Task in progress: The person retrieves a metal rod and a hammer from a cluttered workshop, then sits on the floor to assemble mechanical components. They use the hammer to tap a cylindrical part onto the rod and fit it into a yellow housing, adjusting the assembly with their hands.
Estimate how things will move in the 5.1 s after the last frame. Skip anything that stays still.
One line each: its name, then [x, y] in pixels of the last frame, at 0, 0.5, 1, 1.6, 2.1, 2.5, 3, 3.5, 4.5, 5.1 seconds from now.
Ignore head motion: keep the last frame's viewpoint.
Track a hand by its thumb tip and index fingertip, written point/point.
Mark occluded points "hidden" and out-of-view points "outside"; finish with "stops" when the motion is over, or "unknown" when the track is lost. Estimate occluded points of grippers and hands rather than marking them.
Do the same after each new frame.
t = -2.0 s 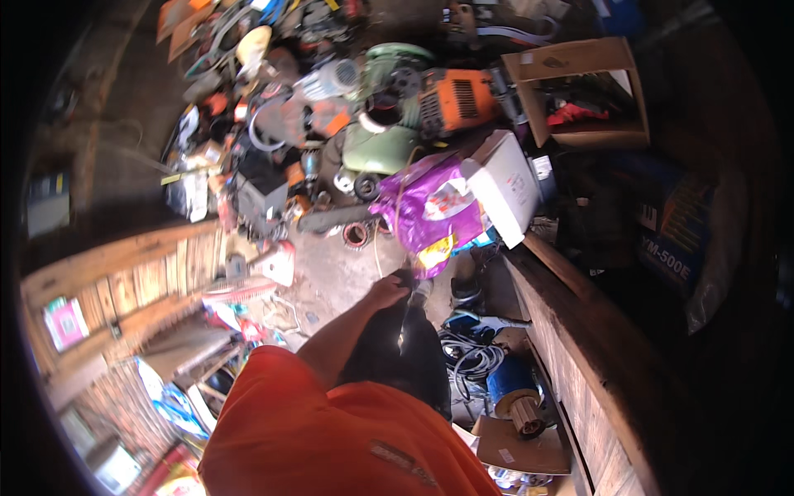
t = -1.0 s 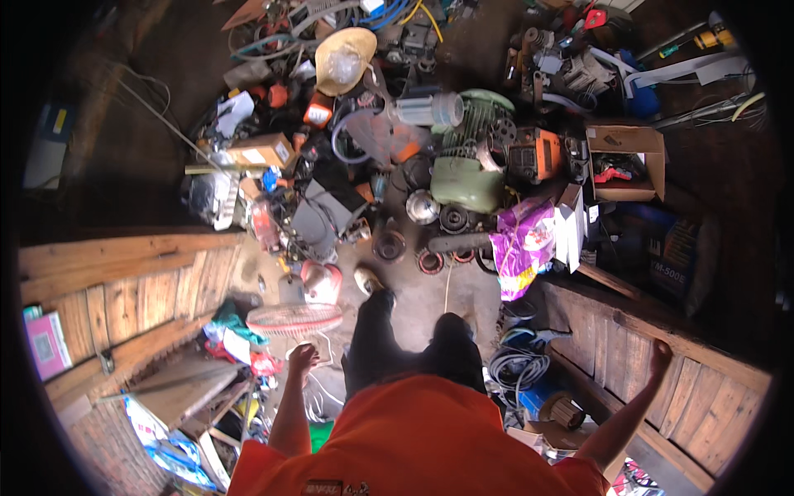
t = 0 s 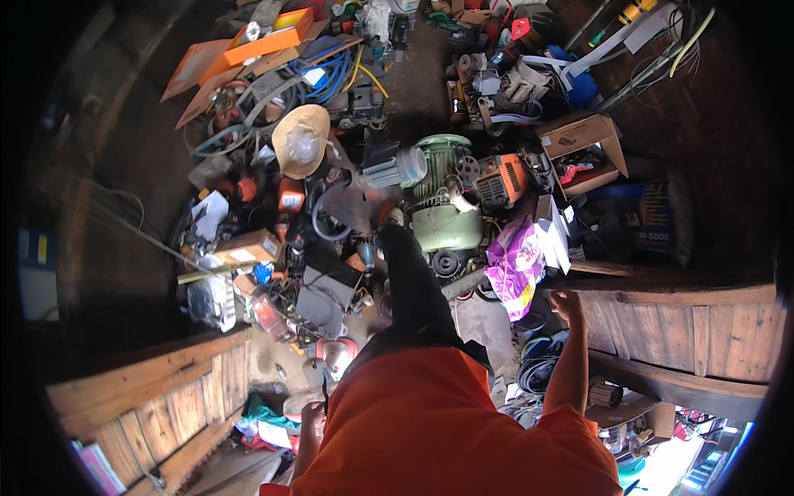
left hand: [323, 401]/[323, 400] [257, 262]/[257, 269] [284, 219]/[282, 225] [418, 113]/[417, 116] [444, 137]/[443, 141] [439, 123]/[436, 128] [444, 119]/[442, 123] [449, 118]/[446, 123] [444, 122]/[443, 124] [426, 122]/[424, 124]
right hand: [550, 293]/[551, 295] [528, 184]/[530, 190] [506, 185]/[509, 192] [450, 177]/[451, 188] [449, 131]/[451, 131] [455, 134]/[451, 139] [429, 167]/[426, 170] [426, 160]/[426, 164] [444, 133]/[445, 137] [458, 139]/[456, 139]

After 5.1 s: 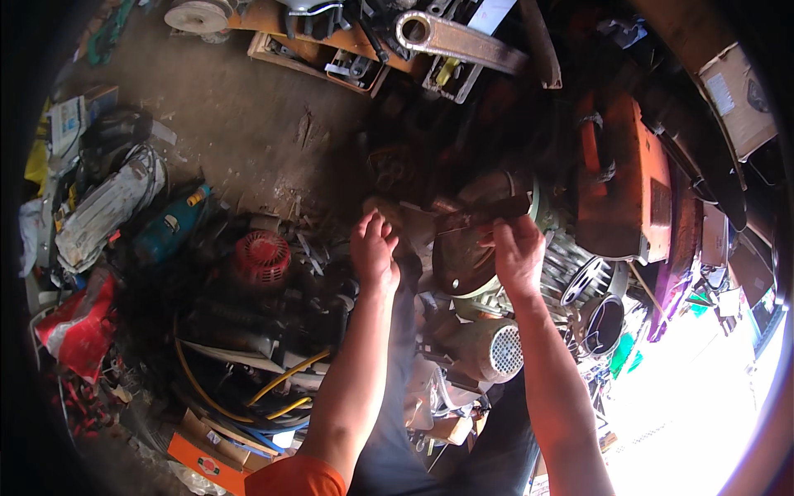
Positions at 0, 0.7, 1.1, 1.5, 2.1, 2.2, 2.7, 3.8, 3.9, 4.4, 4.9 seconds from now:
flat rusty metal bar: [484, 213] [510, 363] [581, 445] [644, 466] [738, 414] [728, 398] [680, 332] [685, 368] [688, 370] [688, 351] [695, 345]
left hand: [378, 215]/[376, 210] [523, 459]/[536, 421] [581, 487]/[591, 470] [640, 492]/[642, 484] unknown
right hand: [499, 222]/[490, 217] [576, 399]/[564, 404] [600, 466]/[597, 464] [617, 471]/[613, 470] outside outside outside [653, 423]/[650, 420] [652, 421]/[649, 418] [639, 397]/[635, 396] [645, 393]/[643, 393]

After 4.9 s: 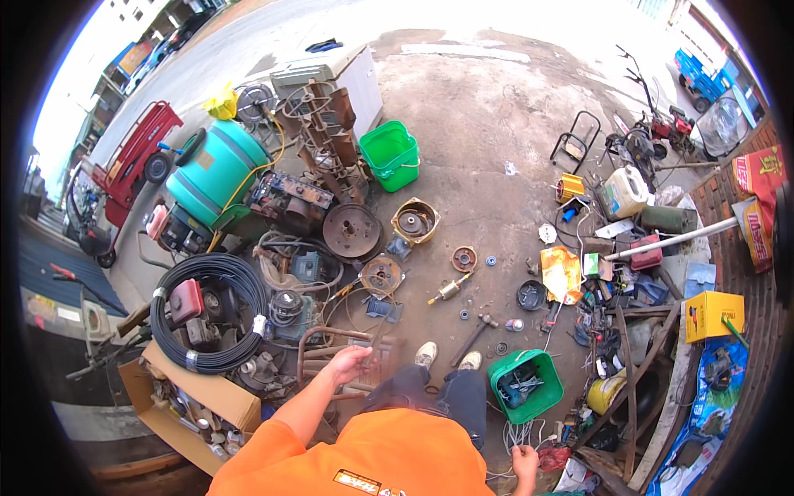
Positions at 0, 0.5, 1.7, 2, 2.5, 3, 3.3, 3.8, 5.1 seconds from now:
flat rusty metal bar: [377, 341] [402, 335] hidden hidden hidden hidden [446, 346] stops
left hand: [368, 349]/[368, 352] [406, 340]/[405, 345] [448, 154]/[455, 174] [475, 53]/[474, 51] [397, 110]/[392, 118] [420, 119]/[424, 126] [405, 75]/[406, 83] [424, 78]/[426, 83] [530, 186]/[523, 195]
right hand: [516, 448]/[517, 449] [551, 370]/[549, 370] [479, 128]/[486, 122] [477, 78]/[452, 82] [401, 52]/[392, 40] [337, 51]/[329, 52] [322, 43]/[322, 44] [419, 77]/[421, 78] [499, 147]/[496, 147]

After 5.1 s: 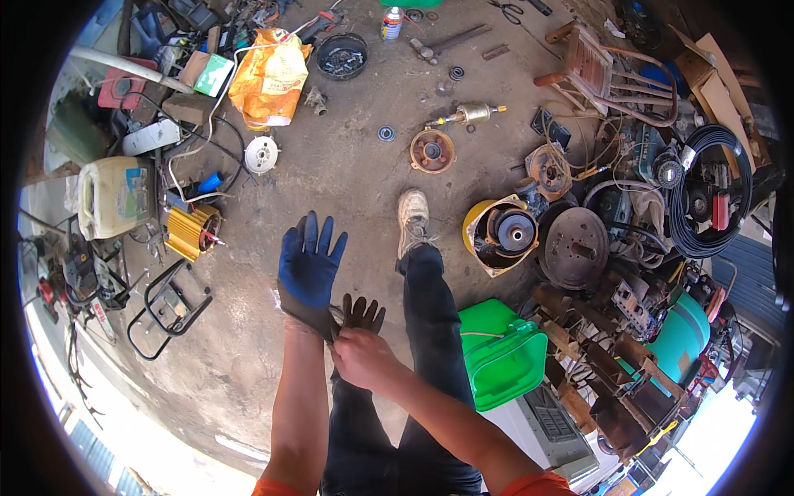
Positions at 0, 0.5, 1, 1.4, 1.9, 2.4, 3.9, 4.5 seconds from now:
flat rusty metal bar: [495, 52] [495, 52] [495, 52] [495, 52] [495, 52] [495, 52] [455, 21] [470, 58]
ball-peen hammer: [452, 42] [452, 42] [452, 42] [452, 42] [452, 42] [452, 42] [452, 42] [455, 64]
motor rotor with shaft: [471, 113] [471, 113] [471, 113] [471, 113] [471, 113] [471, 113] [348, 173] [345, 264]
left hand: [281, 236]/[304, 219] [280, 297]/[281, 284] [336, 378]/[337, 363] [344, 363]/[343, 354] [355, 368]/[352, 362] [369, 334]/[368, 325] [347, 172]/[331, 185] [355, 260]/[337, 255]
right hand: [335, 353]/[343, 353] [333, 353]/[345, 349] [330, 348]/[329, 313] [358, 351]/[360, 351] [326, 275]/[311, 269] [350, 217]/[356, 209] [476, 37]/[472, 30] [491, 67]/[491, 59]

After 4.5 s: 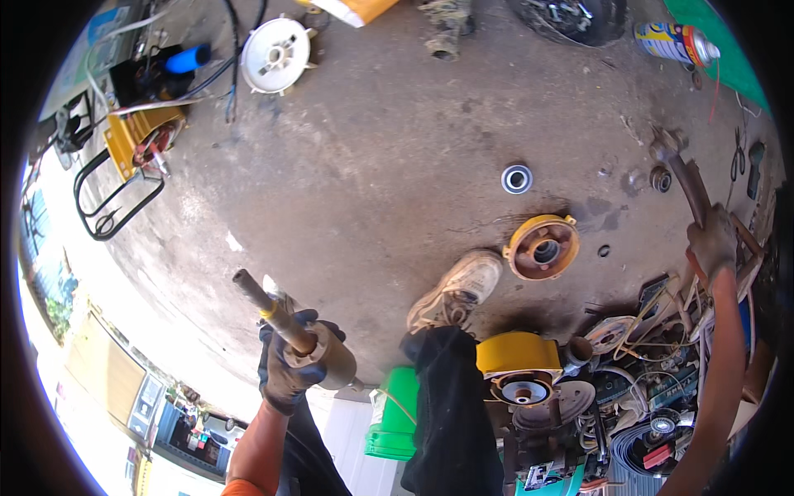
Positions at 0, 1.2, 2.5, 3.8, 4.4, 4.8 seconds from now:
flat rusty metal bar: [697, 192] [380, 275] [238, 339] [411, 268] [288, 338] [276, 340]
ball-peen hammer: [682, 180] [337, 285] stops
motor rotor with shaft: [316, 347] [245, 268] [262, 272] [257, 304] [261, 294] [255, 282]
steel ball bearing: hidden hidden [225, 308] [257, 302] [257, 297] [250, 286]
left hand: [331, 362]/[314, 315] [256, 274]/[243, 251] [264, 288]/[258, 255] [268, 311]/[261, 296] [266, 310]/[262, 291] [259, 304]/[253, 279]
right hand: [700, 233]/[707, 221] [376, 283]/[404, 280] [232, 318]/[216, 296] [398, 292]/[409, 286] [283, 356]/[283, 330] [269, 366]/[271, 341]

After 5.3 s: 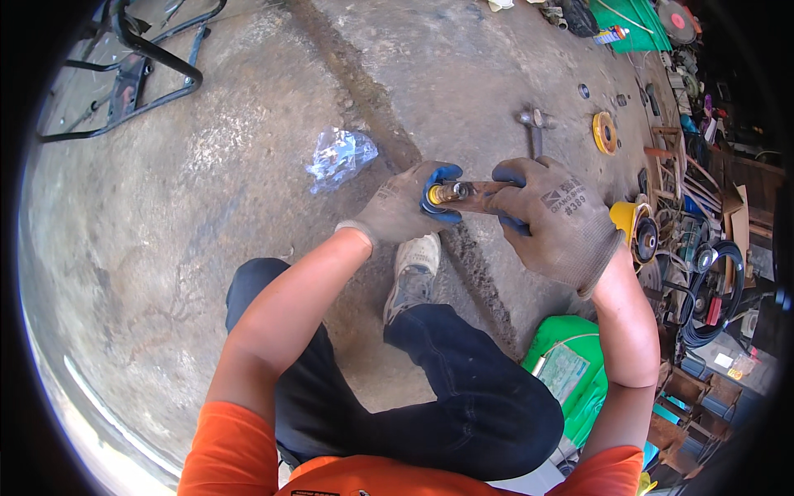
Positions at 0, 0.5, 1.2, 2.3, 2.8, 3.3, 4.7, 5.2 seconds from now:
flat rusty metal bar: [481, 197] [482, 205] [481, 209] [488, 228] [489, 209] [486, 208] [471, 200] [327, 102]
ball-peen hammer: [536, 139] [536, 139] [536, 139] [646, 287] hidden hidden [586, 288] [526, 256]
motor rotor with shaft: [438, 196] [446, 204] [447, 208] [411, 206] [406, 202] [406, 202] [440, 206] [374, 184]
steel ball bearing: [434, 196] [441, 204] hidden hidden hidden hidden hidden [364, 169]
left hand: [451, 220]/[449, 173] [458, 229]/[455, 183] [463, 222]/[462, 195] [460, 233]/[464, 206] [463, 222]/[460, 195] [462, 223]/[464, 196] [454, 216]/[449, 187] [359, 134]/[358, 132]
right hand: [517, 220]/[490, 196] [521, 226]/[490, 206] [558, 159]/[566, 154] [597, 315]/[617, 277] [747, 351]/[749, 309] unknown

